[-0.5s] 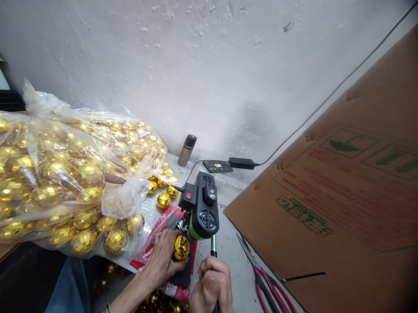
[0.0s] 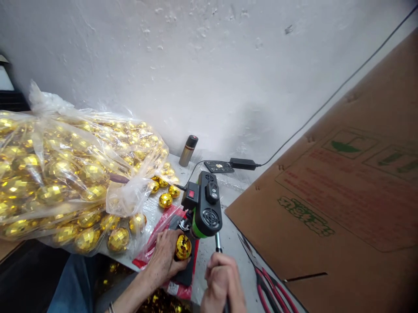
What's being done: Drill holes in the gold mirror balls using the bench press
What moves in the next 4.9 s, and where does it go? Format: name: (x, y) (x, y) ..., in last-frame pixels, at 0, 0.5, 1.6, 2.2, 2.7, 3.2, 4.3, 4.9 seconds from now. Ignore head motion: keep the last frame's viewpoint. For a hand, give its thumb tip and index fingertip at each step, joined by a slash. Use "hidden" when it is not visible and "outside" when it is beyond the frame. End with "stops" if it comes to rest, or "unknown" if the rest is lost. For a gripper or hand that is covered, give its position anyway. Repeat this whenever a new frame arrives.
gold mirror ball: (183, 247) (170, 282) hidden hidden hidden hidden hidden hidden
gold mirror ball: (165, 201) (168, 199) (180, 246) (184, 244) stops
drill press lever with black grip: (222, 272) hidden (229, 274) (233, 273) (224, 274) (220, 274) (218, 275) (207, 271)
left hand: (183, 258)/(184, 237) (169, 208)/(168, 194) (176, 258)/(181, 235) (181, 254)/(183, 235) (184, 258)/(183, 241) (184, 259)/(183, 241) (185, 258)/(184, 237) (185, 258)/(185, 236)

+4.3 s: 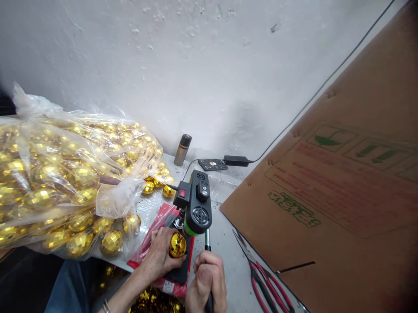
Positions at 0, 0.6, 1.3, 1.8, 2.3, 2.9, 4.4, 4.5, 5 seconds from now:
gold mirror ball: (168, 191) (168, 191) (168, 191) (169, 187) (162, 204) (171, 240) (177, 245) stops
drill press lever with black grip: (208, 270) (199, 267) (217, 269) hidden hidden (216, 269) (210, 271) stops
left hand: (180, 256)/(180, 236) (181, 256)/(180, 234) (167, 265)/(168, 243) (170, 193)/(171, 188) (165, 199)/(161, 197) (171, 248)/(172, 229) (180, 256)/(179, 235) stops
right hand: (205, 265)/(190, 276) (198, 269)/(187, 277) (210, 252)/(198, 266) unknown

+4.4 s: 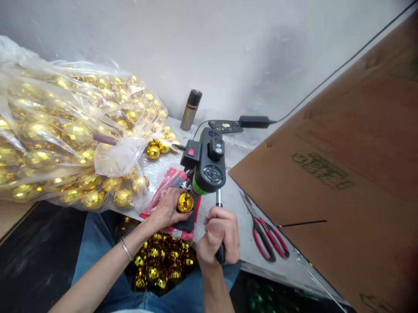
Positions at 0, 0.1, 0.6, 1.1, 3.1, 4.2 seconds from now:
gold mirror ball: (185, 203) (185, 203) (185, 203) (185, 204) (177, 226) hidden
gold mirror ball: (153, 151) (153, 151) (153, 151) (153, 151) (158, 156) (181, 204)
drill press lever with black grip: (219, 226) (219, 226) (218, 226) (219, 225) hidden (229, 223)
left hand: (187, 212)/(187, 195) (188, 212)/(187, 195) (187, 213)/(186, 196) (187, 213)/(186, 198) (161, 162)/(159, 157) (180, 210)/(180, 193)

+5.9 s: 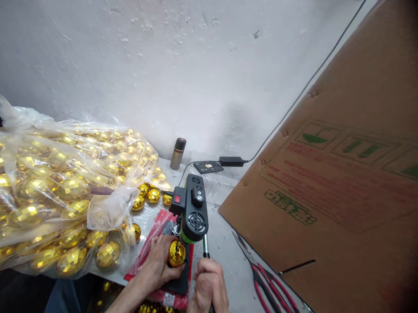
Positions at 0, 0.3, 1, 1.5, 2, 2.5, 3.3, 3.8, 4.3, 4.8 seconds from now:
gold mirror ball: (133, 233) (133, 233) (133, 233) (133, 233) (133, 236) (164, 245) (179, 254) stops
drill press lever with black grip: hidden (207, 279) (201, 279) (217, 274) (212, 277) (216, 277) (216, 278) (217, 277) (218, 276) (209, 278)
left hand: (177, 264)/(178, 244) (178, 263)/(178, 244) (179, 263)/(179, 243) (177, 265)/(178, 243) (136, 233)/(140, 222) (168, 240)/(166, 229) (178, 260)/(179, 238) (174, 265)/(175, 241) stops

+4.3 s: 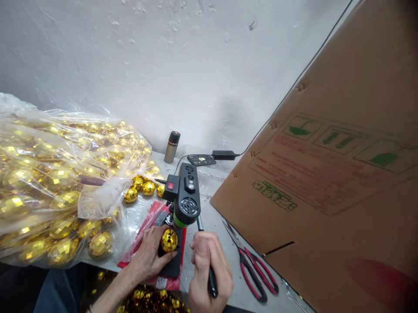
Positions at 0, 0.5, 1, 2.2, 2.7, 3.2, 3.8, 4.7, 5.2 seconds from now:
gold mirror ball: (169, 240) (169, 242) (170, 241) (170, 240) (159, 275) hidden hidden hidden hidden
gold mirror ball: (131, 194) (131, 194) (131, 194) (131, 194) (131, 194) (137, 199) (162, 236) (169, 241) (170, 241)
drill press lever with black grip: (206, 255) (199, 258) (198, 259) (188, 257) (195, 256) (203, 256) (204, 256) (199, 257) (199, 258)
left hand: (171, 250)/(170, 230) (170, 251)/(171, 230) (171, 252)/(171, 232) (171, 252)/(173, 231) (153, 245)/(153, 217) (145, 205)/(144, 193) (165, 239)/(163, 222) (168, 254)/(170, 236) (168, 253)/(171, 231)
right hand: (202, 242)/(188, 254) (196, 255)/(182, 272) (196, 255)/(181, 271) (186, 260)/(173, 270) unknown

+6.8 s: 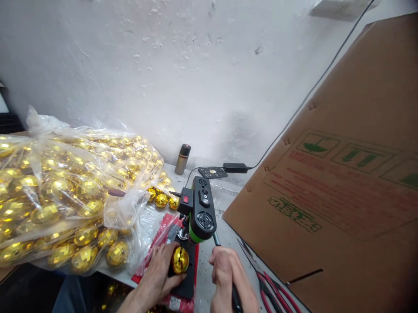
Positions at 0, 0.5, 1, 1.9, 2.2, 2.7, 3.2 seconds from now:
gold mirror ball: hidden hidden (138, 225) (173, 253) (172, 253) (173, 254) (179, 253)
drill press lever with black grip: (225, 270) (222, 274) (218, 277) (222, 277) (222, 278) (222, 278) (229, 270)
left hand: (177, 276)/(180, 249) (136, 227)/(142, 223) (143, 230)/(144, 222) (173, 257)/(176, 242) (173, 258)/(170, 238) (172, 262)/(175, 241) (179, 260)/(179, 240)

